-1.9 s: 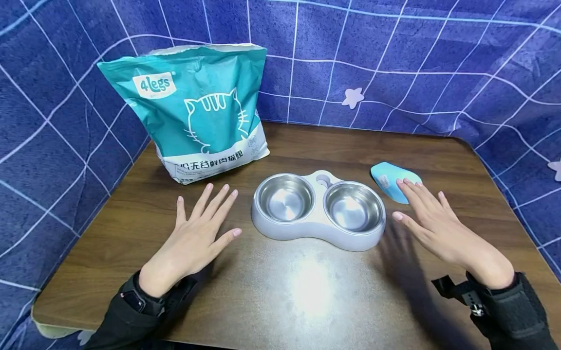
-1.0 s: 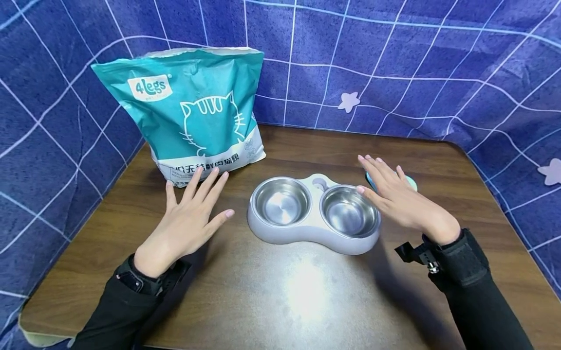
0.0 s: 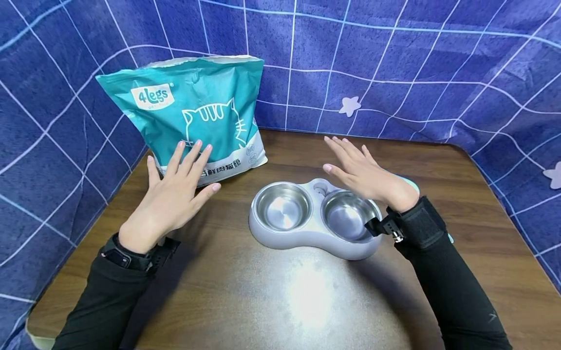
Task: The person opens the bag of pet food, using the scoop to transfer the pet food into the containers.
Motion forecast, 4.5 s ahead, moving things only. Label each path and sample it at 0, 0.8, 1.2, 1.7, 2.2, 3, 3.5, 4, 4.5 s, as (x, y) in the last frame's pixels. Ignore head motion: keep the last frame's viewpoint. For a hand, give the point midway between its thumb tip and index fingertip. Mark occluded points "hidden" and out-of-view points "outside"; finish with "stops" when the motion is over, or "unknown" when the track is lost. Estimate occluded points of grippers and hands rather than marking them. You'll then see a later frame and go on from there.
left hand: (209, 164) (194, 133) (196, 121) (191, 90) (180, 53) (180, 57) (177, 57) (185, 58) (186, 63)
right hand: (320, 152) (296, 129) unknown

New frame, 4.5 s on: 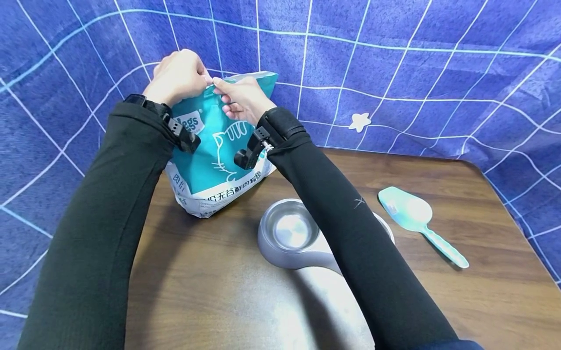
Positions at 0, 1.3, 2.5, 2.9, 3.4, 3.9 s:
left hand: (201, 82) (197, 82) (212, 80) (212, 82) (204, 78) (198, 60)
right hand: (208, 87) (216, 95) (216, 84) (212, 86) (217, 97) (233, 101)

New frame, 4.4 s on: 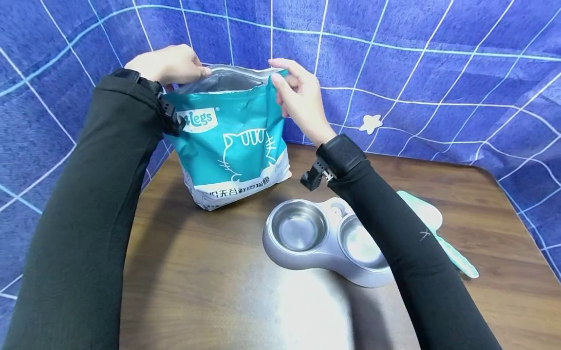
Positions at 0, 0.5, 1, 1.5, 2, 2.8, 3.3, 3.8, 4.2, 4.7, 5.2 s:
left hand: (201, 76) (193, 77) (184, 71) (188, 74) (187, 74) (181, 80) (165, 104) (165, 107) (161, 97) (169, 92) (171, 110)
right hand: (261, 73) (264, 87) (279, 94) (268, 83) (248, 95) (282, 67) (275, 75) (269, 75) (264, 65) (268, 65) (278, 74)

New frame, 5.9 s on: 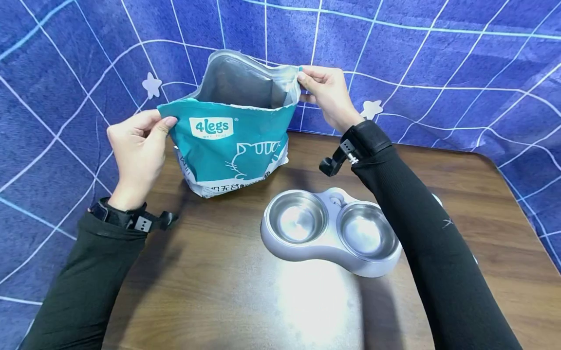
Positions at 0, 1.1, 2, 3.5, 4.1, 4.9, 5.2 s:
teal and white pet food bag: (234, 128) (249, 144) (259, 157) (275, 167) stops
left hand: (169, 117) (190, 151) (204, 181) (217, 194) stops
right hand: (289, 73) (307, 102) (322, 125) (444, 208) (437, 228) (434, 228) (440, 225)

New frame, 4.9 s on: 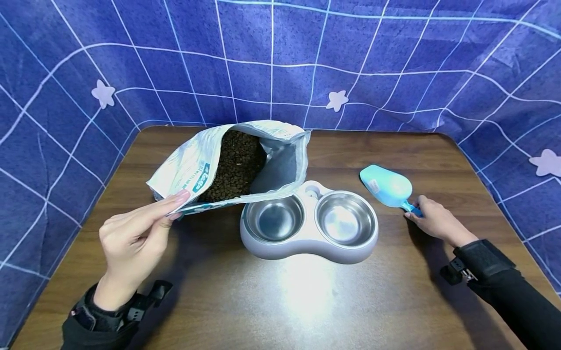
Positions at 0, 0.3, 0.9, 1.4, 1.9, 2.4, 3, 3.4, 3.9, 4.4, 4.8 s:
light blue plastic scoop: (394, 192) (396, 191) (408, 164) (403, 146) (389, 139) (360, 153) (305, 162) (276, 168) (263, 164) (250, 166) (246, 170)
right hand: (404, 211) (409, 207) (423, 183) (421, 169) (413, 161) (391, 166) (335, 168) (300, 170) (283, 163) (263, 163) (254, 163)

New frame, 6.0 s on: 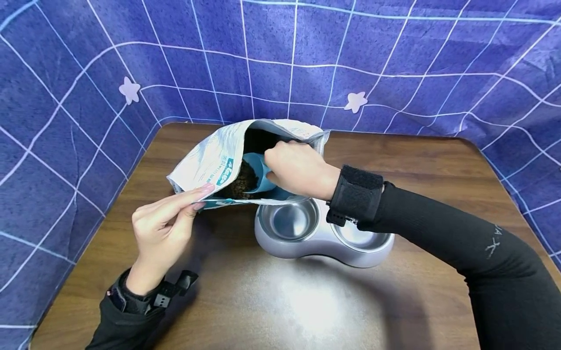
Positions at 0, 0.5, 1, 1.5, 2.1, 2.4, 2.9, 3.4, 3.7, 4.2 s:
light blue plastic scoop: (259, 174) (251, 178) (247, 179) (246, 176) (246, 168) (248, 166) (255, 162) (264, 156) (270, 156) (278, 152)
left hand: (198, 192) (199, 195) (200, 194) (200, 196) (198, 194) (196, 194) (194, 188) (194, 188) (193, 185) (189, 179)
right hand: (271, 176) (262, 182) (257, 181) (253, 181) (252, 173) (258, 171) (269, 170) (287, 166) (291, 166) (301, 161)

